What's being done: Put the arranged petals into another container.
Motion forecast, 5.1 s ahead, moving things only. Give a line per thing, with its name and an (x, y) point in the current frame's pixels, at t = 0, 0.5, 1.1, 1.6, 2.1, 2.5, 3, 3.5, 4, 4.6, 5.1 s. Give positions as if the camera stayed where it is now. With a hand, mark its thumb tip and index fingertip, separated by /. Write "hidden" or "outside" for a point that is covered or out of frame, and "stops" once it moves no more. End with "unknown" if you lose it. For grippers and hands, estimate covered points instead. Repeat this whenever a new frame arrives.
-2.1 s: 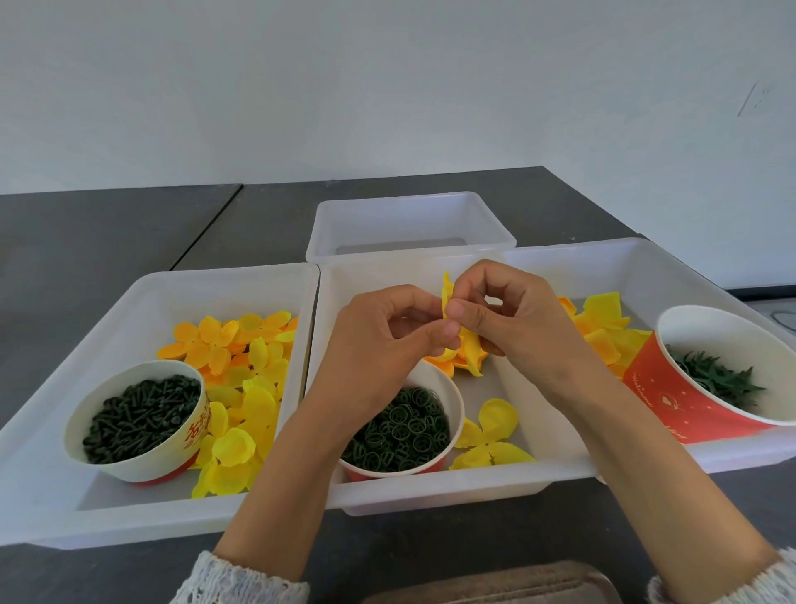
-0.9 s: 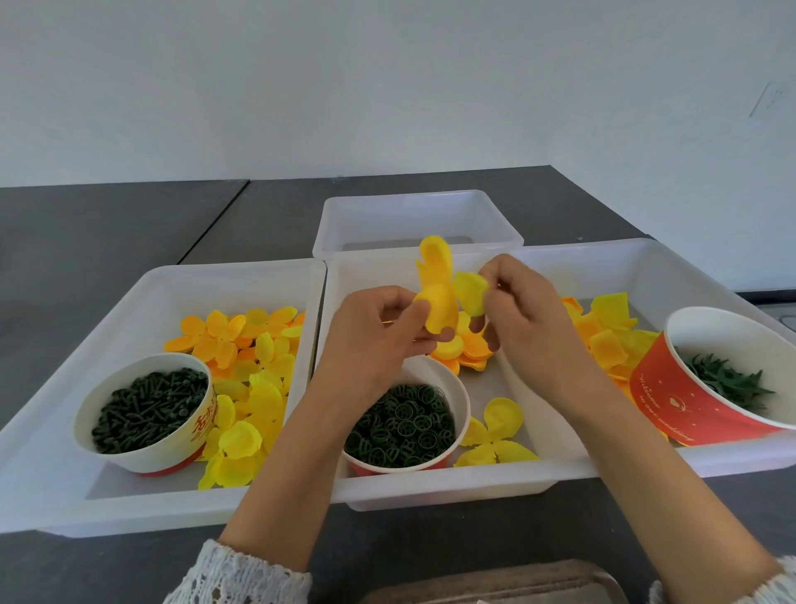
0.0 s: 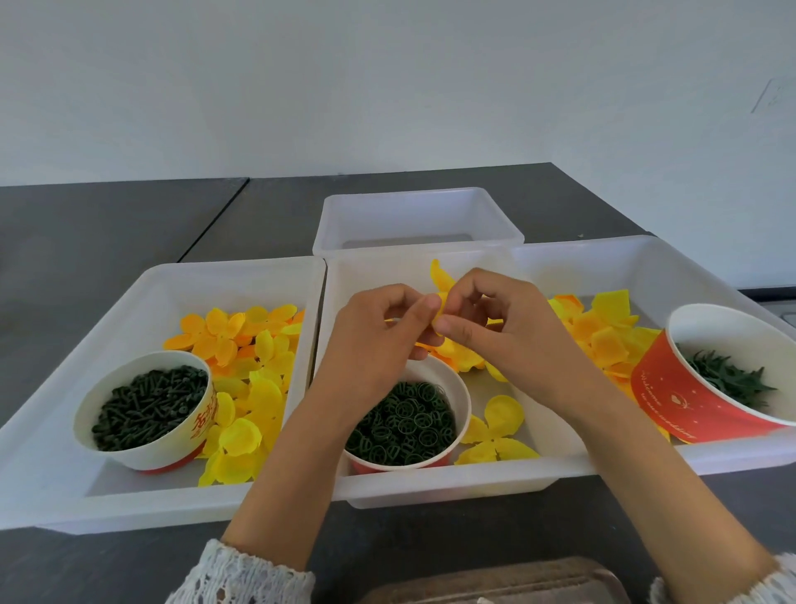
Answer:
thin stack of yellow petals: (444, 293) (447, 302) (447, 302) (441, 301) (441, 302) (446, 299) (450, 287) (448, 289) (408, 282) (403, 295) (403, 291)
yellow four-lobed petal: hidden hidden hidden hidden hidden hidden hidden (491, 282) (526, 267) (499, 299) (491, 398)
left hand: (433, 293)/(442, 318) (435, 290)/(455, 311) (432, 291)/(454, 311) (428, 288)/(453, 308) (428, 289)/(453, 310) (432, 293)/(451, 309) (434, 306)/(445, 308) (406, 298)/(417, 306) (355, 275)/(377, 293) (371, 266)/(375, 299) (373, 261)/(372, 300)
right hand: (430, 319)/(447, 318) (442, 311)/(452, 309) (443, 310)/(448, 311) (442, 315)/(445, 310) (444, 316)/(447, 312) (442, 312)/(444, 310) (440, 316)/(440, 314) (525, 281)/(519, 289) (574, 277)/(552, 274) (559, 276)/(552, 293) (511, 267)/(516, 265)

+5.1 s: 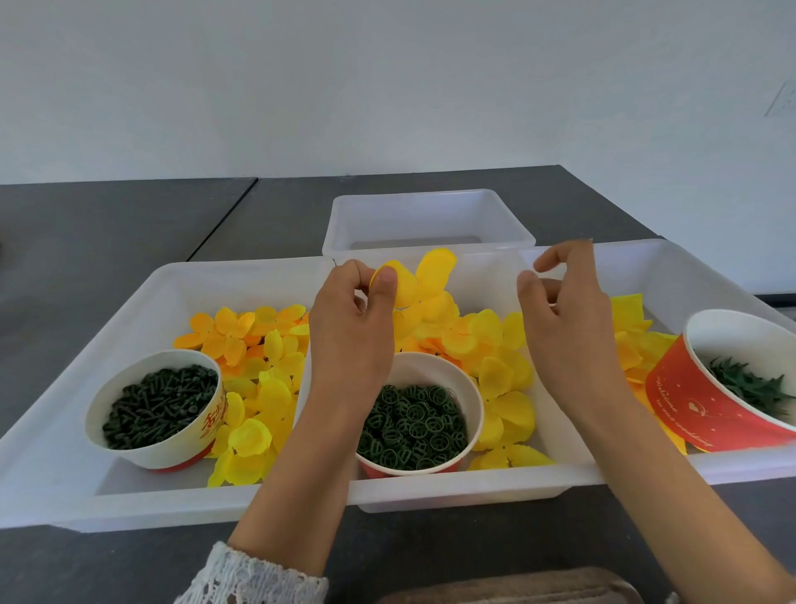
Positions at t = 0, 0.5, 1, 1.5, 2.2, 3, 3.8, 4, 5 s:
thin stack of yellow petals: (417, 294) (466, 291) (461, 291) (463, 291) (463, 300) (365, 305) (450, 287) (489, 322) hidden
yellow four-lobed petal: hidden hidden hidden hidden hidden (531, 255) (506, 364) (506, 364) hidden
thick stack of orange-yellow petals: (401, 343) (401, 343) (401, 343) (401, 343) (401, 343) (401, 343) (401, 343) (401, 343) (404, 322)
left hand: (387, 263)/(385, 302) (478, 337)/(481, 326) (453, 321)/(460, 310) (454, 309)/(478, 305) (486, 322)/(488, 310) (334, 275)/(352, 277) (459, 301)/(450, 268) (496, 334)/(485, 292) (393, 330)/(390, 306)
right hand: (526, 270)/(531, 269) (475, 275)/(458, 329) (472, 320)/(467, 345) (468, 313)/(468, 340) (472, 299)/(484, 337) (544, 268)/(540, 297) (522, 299)/(536, 280) (517, 300)/(539, 280) (546, 284)/(549, 279)

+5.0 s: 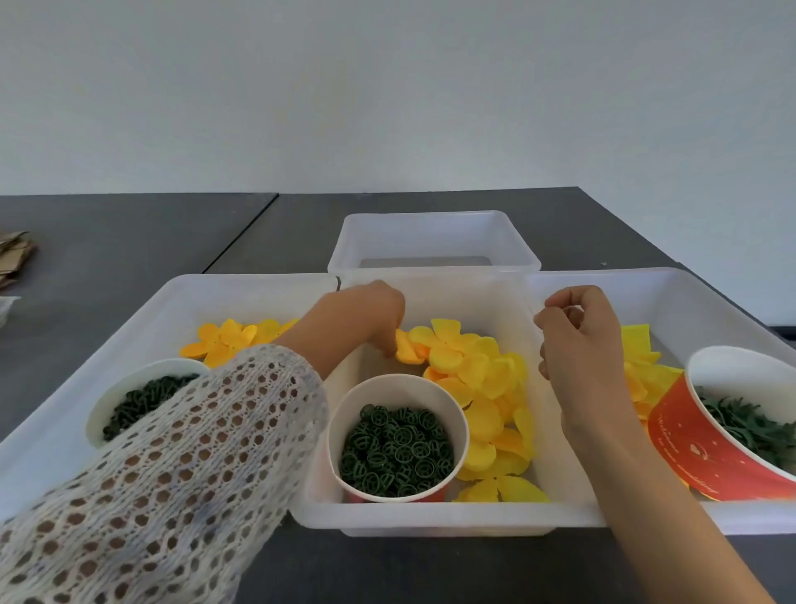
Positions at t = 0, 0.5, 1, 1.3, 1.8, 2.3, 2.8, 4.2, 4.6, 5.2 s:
thick stack of orange-yellow petals: (400, 342) (407, 293) (454, 313) (453, 305) (452, 294) (461, 315) (485, 327) (503, 364) (497, 363) (480, 354)
left hand: (390, 350)/(390, 325) (403, 296)/(405, 287) (453, 284)/(438, 325) (457, 277)/(460, 301) (455, 261)/(432, 302) (477, 284)/(460, 305) (522, 350)/(514, 296) (478, 314)/(506, 324) (470, 308)/(500, 325) (476, 329)/(478, 342)
right hand: (541, 312)/(543, 308) (510, 306)/(508, 300) (480, 299)/(478, 330) (494, 292)/(481, 338) (491, 276)/(480, 326) (503, 327)/(474, 332) (497, 327)/(506, 359) (498, 324)/(488, 314) (500, 314)/(485, 296) (483, 326)/(485, 333)

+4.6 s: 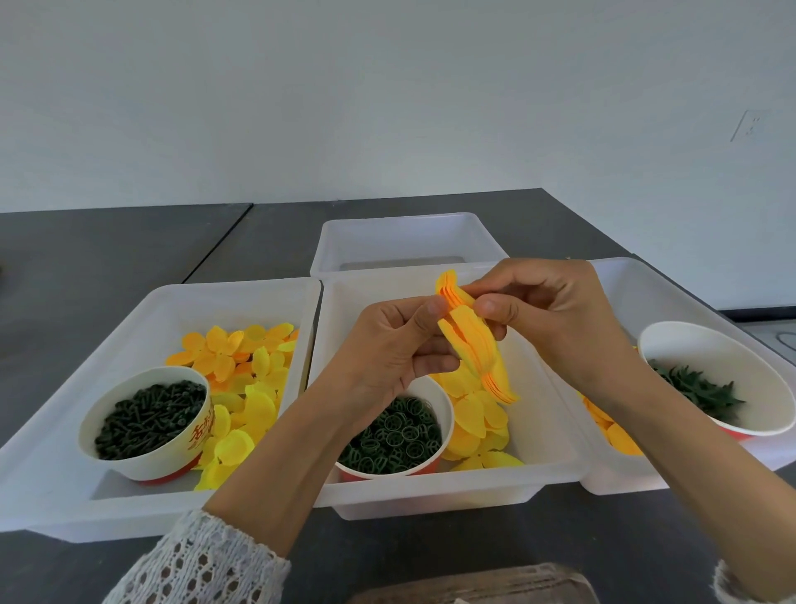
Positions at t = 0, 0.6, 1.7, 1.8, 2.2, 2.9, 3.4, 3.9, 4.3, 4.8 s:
thick stack of orange-yellow petals: (473, 336) (460, 333) (443, 328) (438, 330) (437, 337) (389, 299) (408, 333) (423, 337) (424, 336) (414, 330)
yellow four-lobed petal: hidden hidden hidden hidden hidden (518, 270) (484, 354) (474, 382) (474, 382) hidden
left hand: (448, 296)/(475, 312) (454, 315)/(457, 328) (441, 291)/(439, 314) (435, 295)/(434, 317) (435, 302)/(445, 316) (362, 266)/(390, 269) (406, 298)/(402, 315) (422, 304)/(415, 322) (426, 293)/(421, 317) (422, 288)/(405, 315)
right hand: (474, 300)/(460, 285) (461, 313)/(462, 320) (445, 295)/(462, 313) (450, 294)/(457, 315) (446, 295)/(456, 318) (547, 249)/(544, 260) (467, 274)/(478, 269) (427, 313)/(428, 323) (429, 304)/(434, 314) (423, 298)/(425, 315)

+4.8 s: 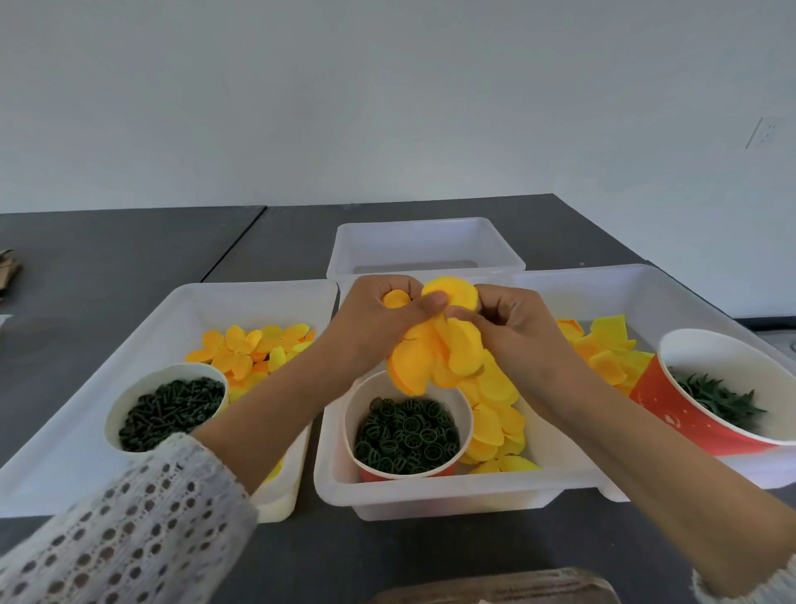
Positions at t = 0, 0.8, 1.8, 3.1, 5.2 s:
thick stack of orange-yellow petals: (435, 334) (433, 344) (447, 341) (465, 352) (376, 358)
yellow four-lobed petal: hidden hidden hidden (490, 293) (495, 313)
left hand: (443, 292)/(427, 319) (436, 306)/(432, 328) (435, 299)/(456, 311) (464, 316)/(463, 338) (379, 300)/(382, 323)
right hand: (445, 302)/(446, 319) (443, 304)/(463, 329) (463, 301)/(459, 318) (483, 304)/(486, 294) (495, 286)/(501, 298)

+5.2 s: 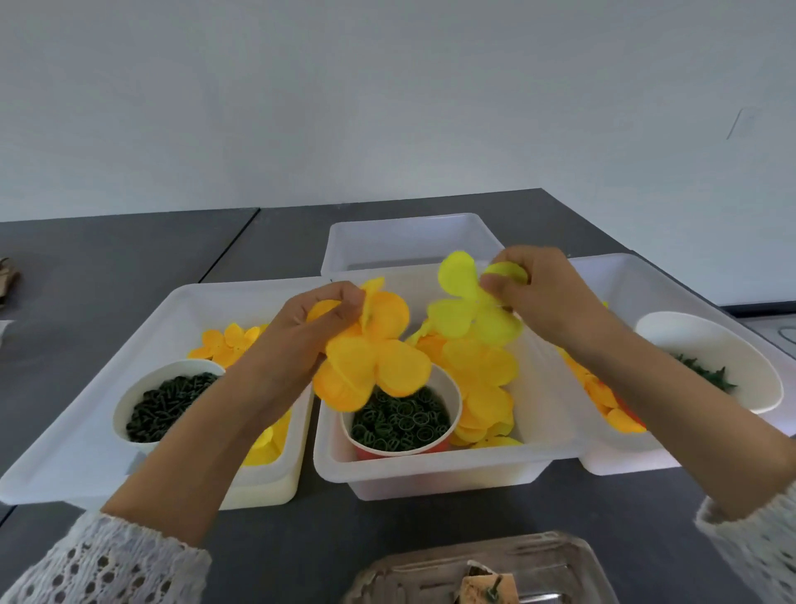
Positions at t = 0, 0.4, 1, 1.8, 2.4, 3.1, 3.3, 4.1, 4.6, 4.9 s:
thick stack of orange-yellow petals: (367, 345) (354, 353) (336, 364) (428, 362) (439, 363) (340, 327) (341, 340) (423, 376) (429, 366) (365, 333)
yellow four-lobed petal: (478, 300) (489, 339) (493, 345) (493, 345) (493, 345) (493, 345) hidden hidden hidden hidden
yellow four-lobed petal: hidden hidden hidden hidden hidden (524, 279) (489, 305) hidden hidden (495, 360)
right hand: (479, 276)/(485, 287) (478, 306)/(501, 305) (508, 303)/(518, 286) (444, 334)/(452, 357) (456, 321)/(446, 345) (551, 243)/(535, 272) (512, 293)/(530, 321) (434, 340)/(438, 366) (456, 308)/(452, 331) (536, 249)/(516, 267)

